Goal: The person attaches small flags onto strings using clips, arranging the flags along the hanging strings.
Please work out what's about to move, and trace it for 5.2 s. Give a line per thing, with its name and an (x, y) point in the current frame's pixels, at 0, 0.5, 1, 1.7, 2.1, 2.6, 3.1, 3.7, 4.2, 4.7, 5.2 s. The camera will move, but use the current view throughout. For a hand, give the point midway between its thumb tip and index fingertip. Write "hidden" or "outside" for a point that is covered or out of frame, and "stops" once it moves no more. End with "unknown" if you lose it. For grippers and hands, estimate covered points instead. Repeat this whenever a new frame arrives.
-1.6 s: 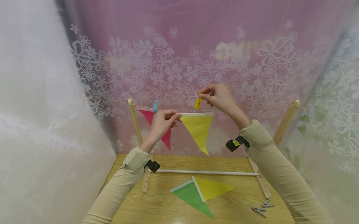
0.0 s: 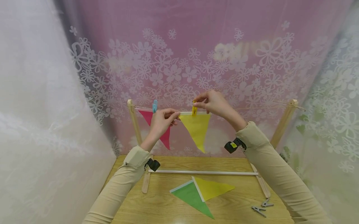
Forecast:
left hand: (184, 113) (183, 114) (181, 115) (178, 115) (179, 116) (184, 129) (186, 149) (182, 173) (178, 182) (177, 188) (177, 189)
right hand: (197, 104) (197, 103) (198, 103) (202, 103) (208, 102) (224, 115) (244, 145) (254, 176) (259, 197) (257, 207) (262, 211)

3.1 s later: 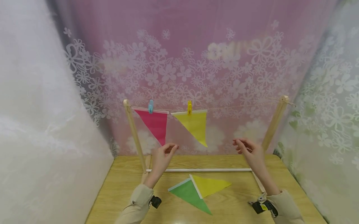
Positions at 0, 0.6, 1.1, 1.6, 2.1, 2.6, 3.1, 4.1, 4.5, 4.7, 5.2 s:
green triangular flag: (190, 194) (190, 194) (190, 194) (190, 191) (190, 190) (187, 194) (186, 195) (195, 184) (201, 178) (206, 173) (216, 163)
gray clothespin: (254, 205) (254, 205) (254, 205) (252, 199) (253, 200) (251, 198) (247, 193) (243, 179) (246, 173) (247, 168) (250, 156)
left hand: (182, 146) (180, 170) (176, 180) (175, 186) (175, 187) (174, 184) (176, 181) (184, 172) (190, 166) (194, 161) (203, 150)
right hand: (238, 141) (249, 171) (254, 191) (253, 201) (258, 204) (257, 200) (253, 189) (249, 176) (254, 170) (256, 164) (258, 153)

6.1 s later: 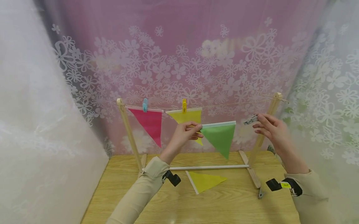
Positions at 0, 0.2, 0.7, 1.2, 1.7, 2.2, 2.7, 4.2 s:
green triangular flag: (222, 136) (224, 130) (227, 122) (226, 120) (228, 119) (227, 120) stops
gray clothespin: (251, 119) (252, 111) (248, 96) (233, 96) (227, 98) (225, 101) (224, 103) (223, 105)
left hand: (206, 127) (208, 121) (212, 112) stops
right hand: (259, 117) (260, 107) (255, 91) (239, 89) (231, 91) (229, 93) (227, 97) (225, 100)

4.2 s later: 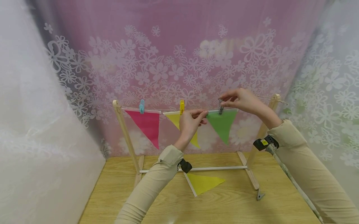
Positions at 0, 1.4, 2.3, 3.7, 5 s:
yellow triangular flag: (202, 183) (202, 183) (202, 183) (202, 180) (198, 176)
left hand: (211, 111) (205, 125) (195, 155) (190, 176) (190, 185)
right hand: (223, 102) (238, 104) (255, 152) (263, 190) (262, 196)

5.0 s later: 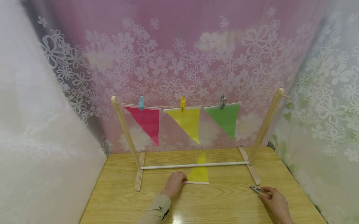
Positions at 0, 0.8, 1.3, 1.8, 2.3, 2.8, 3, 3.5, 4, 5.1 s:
yellow triangular flag: (199, 172) (206, 167) (216, 173) (226, 174) (231, 168) (239, 163) (240, 158) (249, 147) (258, 130) (266, 114)
gray clothespin: (257, 190) (255, 177) (251, 174) (252, 166) (254, 160) (260, 154) (263, 148) (276, 130) (278, 110) (272, 88)
left hand: (191, 181) (198, 172) (208, 167) (214, 163) (218, 157) (222, 152) (224, 150) (231, 138) (238, 124) (249, 105)
right hand: (263, 191) (259, 175) (258, 167) (258, 160) (260, 153) (266, 147) (271, 143) (283, 126) (285, 104) (277, 80)

